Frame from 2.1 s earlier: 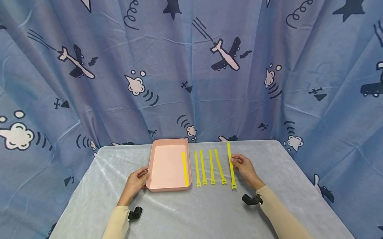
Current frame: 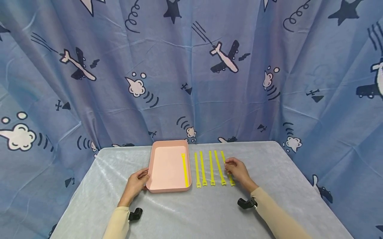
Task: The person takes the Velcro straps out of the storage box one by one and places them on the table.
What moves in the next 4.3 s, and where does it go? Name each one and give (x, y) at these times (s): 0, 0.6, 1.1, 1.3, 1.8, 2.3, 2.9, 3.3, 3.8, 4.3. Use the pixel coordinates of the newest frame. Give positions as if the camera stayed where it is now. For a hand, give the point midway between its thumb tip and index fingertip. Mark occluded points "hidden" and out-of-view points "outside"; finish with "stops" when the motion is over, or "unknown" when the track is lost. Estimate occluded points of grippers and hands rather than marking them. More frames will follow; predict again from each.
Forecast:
right hand: (231, 163) (220, 168) (208, 171) (203, 170) (194, 166) (188, 166) (187, 171) (188, 173) stops

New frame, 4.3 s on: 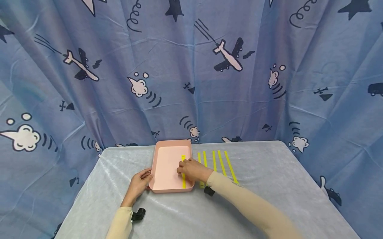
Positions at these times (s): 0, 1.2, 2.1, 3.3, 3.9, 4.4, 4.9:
yellow Velcro strap: (184, 171) (182, 174) (181, 172) (184, 164) (187, 162) (192, 162) (197, 160)
right hand: (189, 174) (186, 174) (187, 170) (191, 165) (193, 160) (198, 155) (203, 153)

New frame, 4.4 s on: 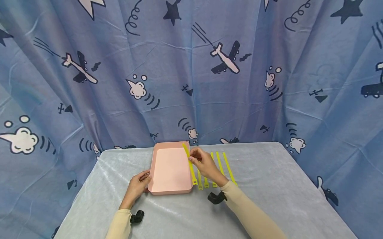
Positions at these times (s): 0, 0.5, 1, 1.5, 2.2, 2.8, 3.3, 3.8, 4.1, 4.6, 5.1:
yellow Velcro strap: (190, 163) (195, 161) (201, 161) (210, 161) (221, 163) (232, 163) (236, 164) (237, 165) stops
right hand: (196, 156) (201, 154) (206, 153) (214, 153) (227, 154) (237, 155) (242, 156) (243, 158) stops

